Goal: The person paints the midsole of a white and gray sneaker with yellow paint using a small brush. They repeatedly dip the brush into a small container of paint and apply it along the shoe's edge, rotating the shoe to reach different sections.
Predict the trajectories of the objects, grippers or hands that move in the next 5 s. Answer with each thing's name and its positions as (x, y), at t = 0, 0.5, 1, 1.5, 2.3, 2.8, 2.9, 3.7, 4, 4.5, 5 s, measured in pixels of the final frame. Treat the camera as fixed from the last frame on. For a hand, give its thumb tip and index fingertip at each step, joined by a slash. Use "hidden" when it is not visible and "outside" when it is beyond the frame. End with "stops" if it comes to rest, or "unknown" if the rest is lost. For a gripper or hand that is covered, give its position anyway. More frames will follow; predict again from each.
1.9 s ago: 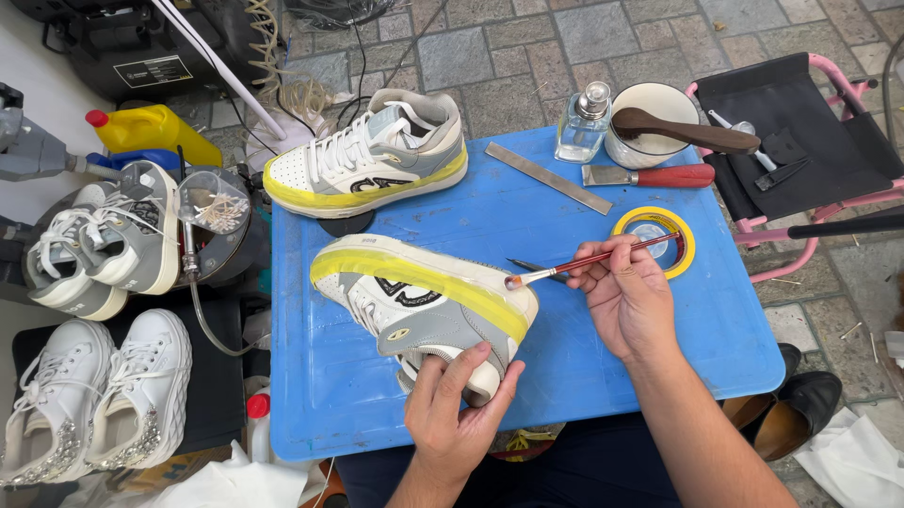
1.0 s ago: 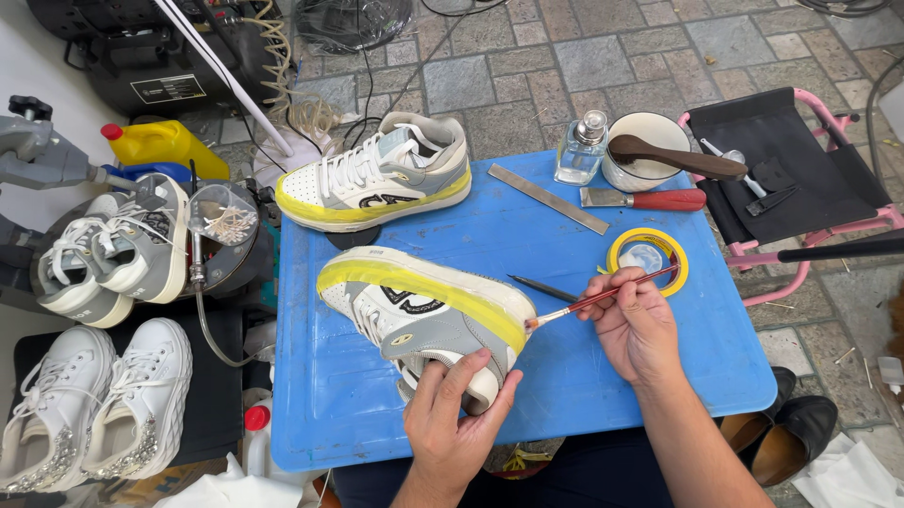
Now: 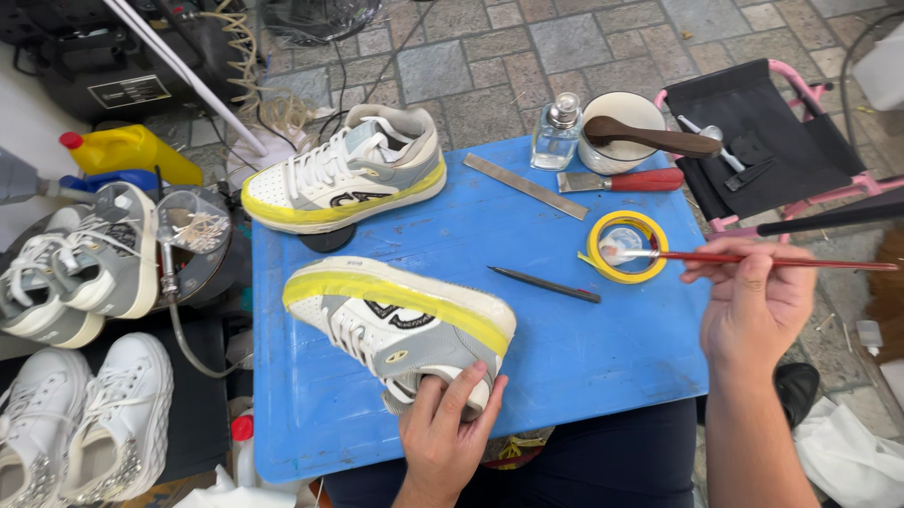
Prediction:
white and gray sneaker with yellow band: (403, 326) (401, 332) (396, 327) (390, 325) (379, 307) (374, 306) stops
small red-handled paintbrush: (746, 260) (682, 255) (693, 247) (723, 243) (715, 237) (638, 279) (592, 279) (534, 281) (535, 295) (540, 285) (547, 280)
left hand: (501, 383)/(477, 362) (505, 388)/(491, 366) (506, 381)/(489, 347) (472, 400)/(473, 348) (447, 364)/(423, 316) (440, 348)/(406, 295) (437, 348)/(403, 294) (438, 348)/(397, 298) stops
right hand: (762, 254)/(750, 253) (661, 251)/(672, 248) (674, 240)/(680, 240) (705, 230)/(709, 237) (692, 227)/(697, 234) (675, 277)/(655, 274) (634, 276)/(610, 276) (564, 276)/(549, 279) (566, 283)/(551, 287) (567, 274)/(558, 274) (577, 268)/(567, 272)

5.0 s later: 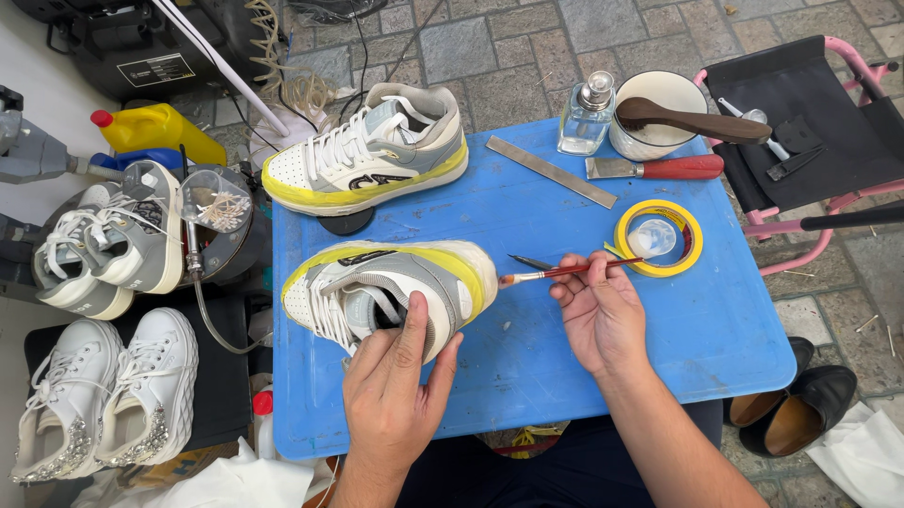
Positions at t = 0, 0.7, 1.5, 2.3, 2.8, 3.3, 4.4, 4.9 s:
white and gray sneaker with yellow band: (387, 292) (389, 293) (391, 292) (393, 296) (377, 324) (380, 330) (382, 322) (389, 308)
small red-handled paintbrush: (572, 270) (571, 265) (559, 260) (570, 280) (709, 276) (791, 260) (747, 238) (744, 273)
left hand: (455, 340)/(414, 290) (458, 341)/(417, 294) (459, 341)/(418, 294) (464, 339)/(431, 282) (476, 325)/(460, 246) (466, 357)/(448, 313) (438, 354)/(386, 254) (431, 318)/(370, 223)
right hand: (604, 257)/(593, 261) (604, 253)/(590, 261) (590, 247)/(576, 255) (594, 266)/(589, 264) (739, 274)/(729, 273) (782, 251)/(800, 257) (723, 225)/(741, 229) (771, 265)/(765, 271)

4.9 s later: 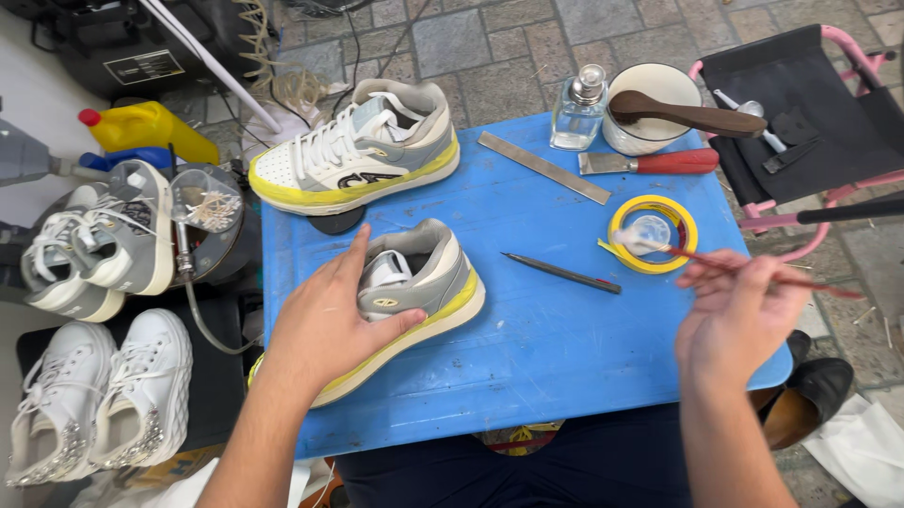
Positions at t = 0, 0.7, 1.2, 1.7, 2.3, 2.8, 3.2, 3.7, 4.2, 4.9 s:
white and gray sneaker with yellow band: (379, 310) (371, 304) (371, 307) (370, 302) (368, 299) (367, 298) (365, 297) stops
small red-handled paintbrush: (739, 268) (550, 380) (580, 347) (567, 363) (566, 337) (545, 368) (524, 386) (548, 378) (567, 364) (544, 368)
left hand: (421, 320)/(359, 223) (423, 313)/(349, 220) (424, 319)/(353, 225) (420, 308)/(348, 228) (419, 300)/(346, 230) (420, 299)/(345, 229) (419, 298)/(346, 231) (416, 295)/(344, 230) stops
right hand: (766, 260)/(760, 265) (526, 384)/(554, 377) (564, 348)/(587, 343) (549, 370)/(573, 358) (549, 338)/(569, 331) (523, 378)/(550, 368) (502, 391)/(532, 387) (526, 385)/(553, 377) (554, 362)/(576, 353) (531, 373)/(546, 360)

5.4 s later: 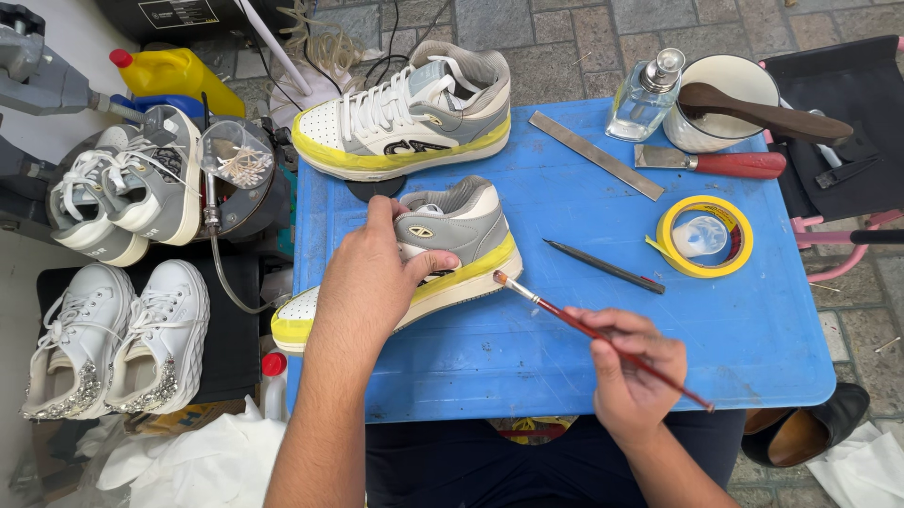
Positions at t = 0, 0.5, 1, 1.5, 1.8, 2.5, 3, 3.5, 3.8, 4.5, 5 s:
white and gray sneaker with yellow band: (405, 265) (405, 263) (403, 264) (403, 264) (403, 263) (402, 263) (402, 270) (434, 308) (451, 302) (449, 292) (450, 288)
small red-handled paintbrush: (603, 341) (613, 306) (606, 300) (616, 288) (607, 283) (599, 288) (602, 303) (841, 300) (826, 258) (799, 225) (820, 237)
left hand: (463, 264)/(401, 219) (465, 266)/(402, 216) (462, 262)/(401, 210) (463, 262)/(401, 213) (462, 261)/(401, 215) (462, 259)/(403, 216) (460, 274)/(400, 226) (501, 317)/(452, 306) (501, 312)/(434, 248) (494, 306)/(409, 227) (499, 302)/(410, 225)
right hand: (592, 343)/(615, 336) (617, 311)/(632, 303) (619, 302)/(631, 294) (632, 286)/(637, 284) (627, 282)/(630, 280) (611, 288)/(622, 283) (606, 302)/(620, 293) (846, 291)/(865, 299) (798, 250)/(833, 254) (762, 221)/(790, 221) (808, 217)/(825, 222)

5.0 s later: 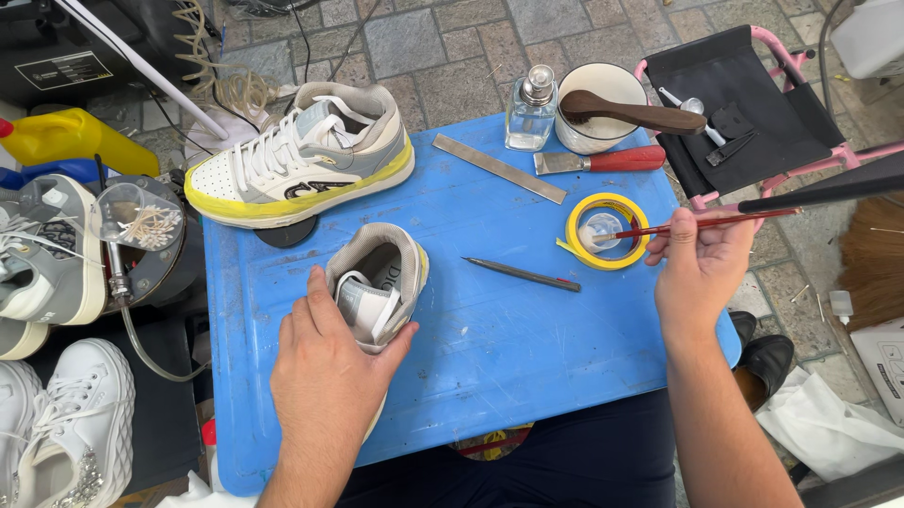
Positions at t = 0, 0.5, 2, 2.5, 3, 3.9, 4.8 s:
white and gray sneaker with yellow band: (362, 325) (345, 340) (369, 351) (368, 349) (371, 349) (371, 345) (363, 340)
small red-handled paintbrush: (696, 224) (700, 259) (530, 290) (537, 286) (542, 279) (536, 288) (694, 270)
left hand: (415, 331)/(311, 269) (379, 315)/(281, 258) (359, 306)/(330, 274) (357, 301)/(334, 274) (359, 301)/(337, 275) (356, 296)/(340, 272) (363, 306)/(304, 273)
right hand: (683, 208)/(699, 210) (726, 254)/(729, 257) (551, 289)/(553, 287) (554, 287)/(558, 282) (560, 281)/(562, 275) (557, 285)/(558, 283) (730, 269)/(737, 276)

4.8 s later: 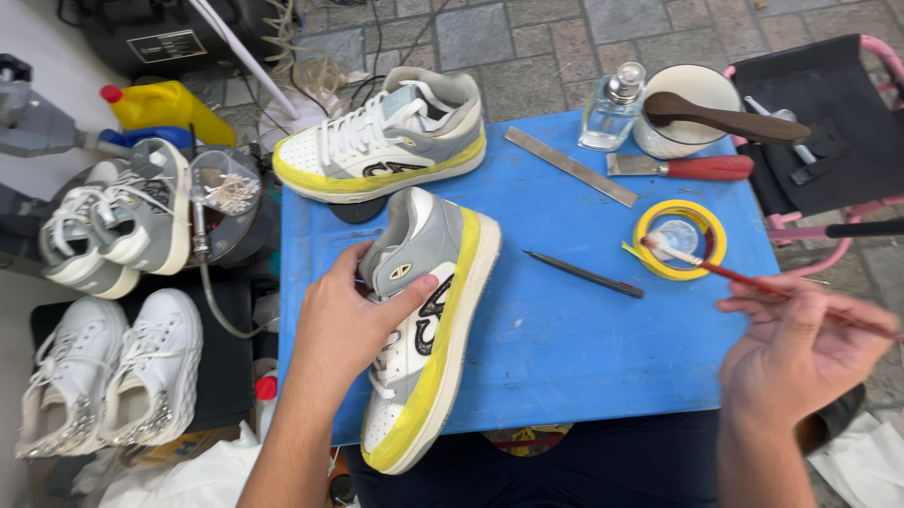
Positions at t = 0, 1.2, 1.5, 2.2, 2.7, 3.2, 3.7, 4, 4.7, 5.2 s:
white and gray sneaker with yellow band: (422, 322) (439, 322) (439, 322) (422, 318) (433, 324) (436, 326) stops
small red-handled paintbrush: (770, 288) (768, 259) (783, 254) (645, 287) (584, 301) (585, 307) (600, 301) (605, 291) (593, 311) (823, 288)
left hand: (428, 288)/(370, 252) (489, 343)/(388, 250) (488, 347)/(397, 272) (429, 289)/(383, 254) (424, 280)/(410, 261) (426, 278)/(416, 263) (425, 276)/(413, 261) (432, 281)/(397, 226) (424, 276)/(409, 241) (473, 303)/(416, 223)
right hand: (811, 290)/(818, 299) (751, 243)/(765, 247) (784, 232)/(785, 242) (682, 290)/(675, 285) (608, 304)/(611, 296) (604, 309)/(612, 298) (625, 302)/(626, 296) (630, 296)/(632, 289) (615, 313)/(619, 304) (847, 282)/(848, 288)

